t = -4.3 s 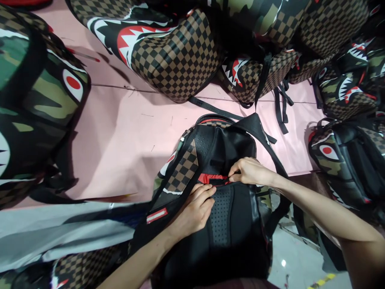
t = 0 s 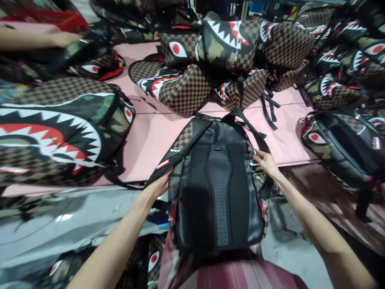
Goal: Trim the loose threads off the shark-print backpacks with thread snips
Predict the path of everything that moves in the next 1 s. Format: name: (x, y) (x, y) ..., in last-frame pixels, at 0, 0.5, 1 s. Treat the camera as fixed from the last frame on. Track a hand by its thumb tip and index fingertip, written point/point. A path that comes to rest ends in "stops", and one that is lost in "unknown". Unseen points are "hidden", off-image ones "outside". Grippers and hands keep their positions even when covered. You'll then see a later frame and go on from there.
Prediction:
black thread snips: (255, 153) (202, 160) (200, 168)
right hand: (254, 157)/(252, 151) (202, 161)/(201, 156) (198, 172)/(201, 162)

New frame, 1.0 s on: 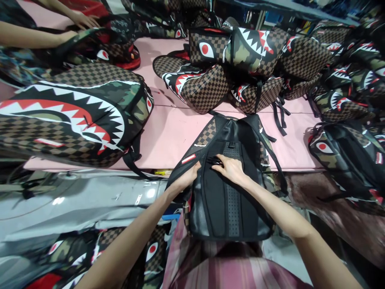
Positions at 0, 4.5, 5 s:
black thread snips: (215, 162) (223, 139) (224, 139)
right hand: (214, 166)/(216, 157) (224, 141)/(224, 138) (224, 141)/(224, 138)

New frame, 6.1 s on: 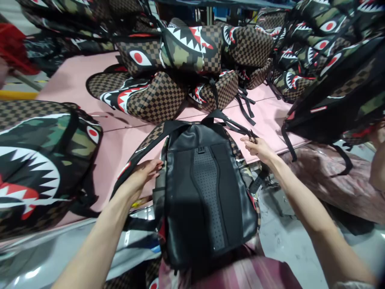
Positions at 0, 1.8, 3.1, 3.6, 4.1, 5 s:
shark-print checkered and camo backpack: (206, 193) (205, 195) (212, 198) (205, 191) (214, 174) (214, 164)
black thread snips: (251, 137) (257, 242) (274, 238) (268, 188) (273, 167) (210, 241)
left hand: (159, 161)/(160, 164) (172, 238)/(168, 229) (248, 266)/(241, 284) (173, 236)/(162, 259) (173, 211)/(168, 227) (178, 196)/(178, 207)
right hand: (245, 142)/(242, 140) (253, 243)/(248, 230) (268, 239)/(264, 233) (257, 187)/(261, 195) (261, 163)/(264, 173) (209, 229)/(206, 226)

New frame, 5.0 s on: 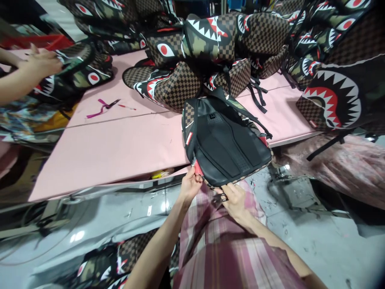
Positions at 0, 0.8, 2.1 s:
shark-print checkered and camo backpack: (226, 140) (212, 147) (211, 155)
black thread snips: (220, 199) (287, 163) (263, 140)
left hand: (195, 165)/(195, 172) (179, 169)/(179, 178) (174, 163)/(168, 159)
right hand: (219, 189)/(217, 189) (274, 160)/(271, 162) (256, 139)/(257, 136)

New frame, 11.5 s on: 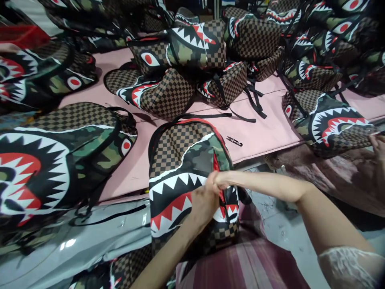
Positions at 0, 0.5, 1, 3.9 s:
left hand: (216, 187)/(216, 171) (220, 187)/(224, 173) (132, 128)/(149, 135) (181, 218)/(182, 215)

